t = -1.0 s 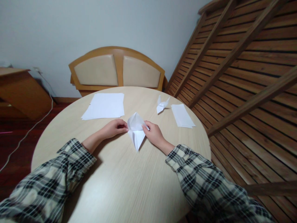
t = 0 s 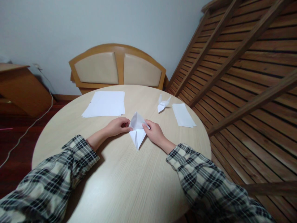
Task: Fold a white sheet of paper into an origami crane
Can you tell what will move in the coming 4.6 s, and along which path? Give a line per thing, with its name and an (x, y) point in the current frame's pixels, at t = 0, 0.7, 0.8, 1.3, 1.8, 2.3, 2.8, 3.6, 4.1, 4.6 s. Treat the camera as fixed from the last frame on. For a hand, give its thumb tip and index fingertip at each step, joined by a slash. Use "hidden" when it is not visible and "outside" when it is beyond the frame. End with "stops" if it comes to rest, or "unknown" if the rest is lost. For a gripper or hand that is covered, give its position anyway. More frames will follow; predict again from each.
right hand: (143, 125)/(140, 126) (142, 125)/(139, 125) (142, 125)/(139, 125) (137, 123)/(129, 112) (137, 120)/(134, 122) (136, 117)/(133, 116) (135, 116)/(133, 114) (134, 114)/(132, 113) (135, 112)/(134, 112) (134, 111)/(133, 112)

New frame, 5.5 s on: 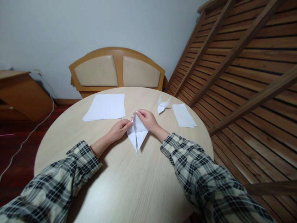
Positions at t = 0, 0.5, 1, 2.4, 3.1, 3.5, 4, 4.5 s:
partly folded white origami paper: (137, 132) (136, 133) (136, 133) (136, 135) (137, 136) (136, 137) stops
right hand: (135, 112)/(133, 115) (135, 112)/(133, 115) (134, 116)/(131, 116) (135, 115)/(132, 117) (136, 115)/(134, 118) (135, 116)/(135, 120) (134, 117)/(134, 120) (133, 119)/(135, 122)

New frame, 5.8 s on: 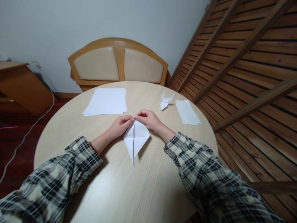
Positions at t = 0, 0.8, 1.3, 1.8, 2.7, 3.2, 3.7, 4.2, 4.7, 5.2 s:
partly folded white origami paper: (135, 138) (138, 137) (141, 132) (140, 131) (140, 130) (140, 130) (141, 129) stops
left hand: (136, 120)/(136, 124) (137, 121)/(136, 126) (138, 122)/(135, 128) (139, 123)/(135, 128) (137, 125)/(136, 127) (137, 125)/(136, 127) (136, 123)/(134, 130) (136, 125)/(134, 128) (135, 126)/(134, 125) (130, 126)/(133, 126)
right hand: (133, 117)/(136, 119) (133, 114)/(137, 119) (138, 110)/(141, 114) (139, 108)/(142, 113) (136, 116)/(143, 119) (136, 121)/(139, 122) (136, 119)/(139, 122) (137, 117)/(141, 120) stops

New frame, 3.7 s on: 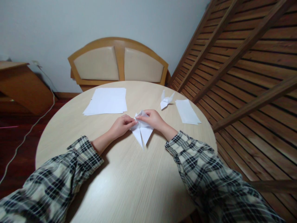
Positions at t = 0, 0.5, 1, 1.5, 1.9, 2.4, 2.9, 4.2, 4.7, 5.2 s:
left hand: (137, 122)/(134, 129) (137, 124)/(134, 127) (135, 125)/(134, 124) (131, 125)/(133, 125) (136, 127)/(133, 126) (138, 135)/(134, 126) stops
right hand: (136, 118)/(140, 121) (137, 116)/(141, 120) (137, 115)/(142, 119) (137, 117)/(142, 120) (136, 118)/(142, 121) (136, 119)/(139, 122) (138, 122)/(137, 118) (148, 143)/(141, 141) (148, 144)/(141, 144) (148, 144)/(141, 144)

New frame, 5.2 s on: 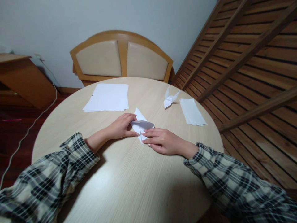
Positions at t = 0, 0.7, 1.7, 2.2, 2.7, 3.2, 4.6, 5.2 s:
left hand: (139, 135)/(137, 122) (139, 135)/(138, 122) (140, 137)/(138, 122) (141, 137)/(138, 123) (139, 136)/(138, 123) (139, 132)/(137, 123) (133, 123)/(135, 122) (134, 123)/(135, 122)
right hand: (150, 144)/(142, 144) (150, 145)/(142, 144) (149, 145)/(141, 142) (148, 146)/(140, 144) (148, 145)/(141, 141) (148, 145)/(142, 143) (141, 142)/(137, 139) (148, 148)/(141, 147)

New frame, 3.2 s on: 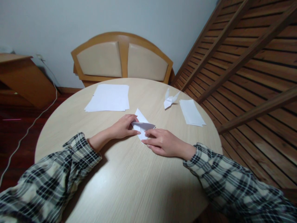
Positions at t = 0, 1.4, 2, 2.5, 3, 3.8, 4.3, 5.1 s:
left hand: (139, 133)/(138, 124) (134, 124)/(135, 123) (134, 124)/(136, 123) (134, 124)/(136, 123) (134, 124)/(135, 123) (134, 124)/(136, 123) (139, 132)/(137, 123) (137, 119)/(133, 125)
right hand: (149, 145)/(142, 143) (142, 142)/(138, 139) (149, 148)/(141, 147) (146, 140)/(138, 136) (149, 142)/(141, 145) (147, 141)/(139, 141) (148, 140)/(140, 143) (148, 141)/(140, 143)

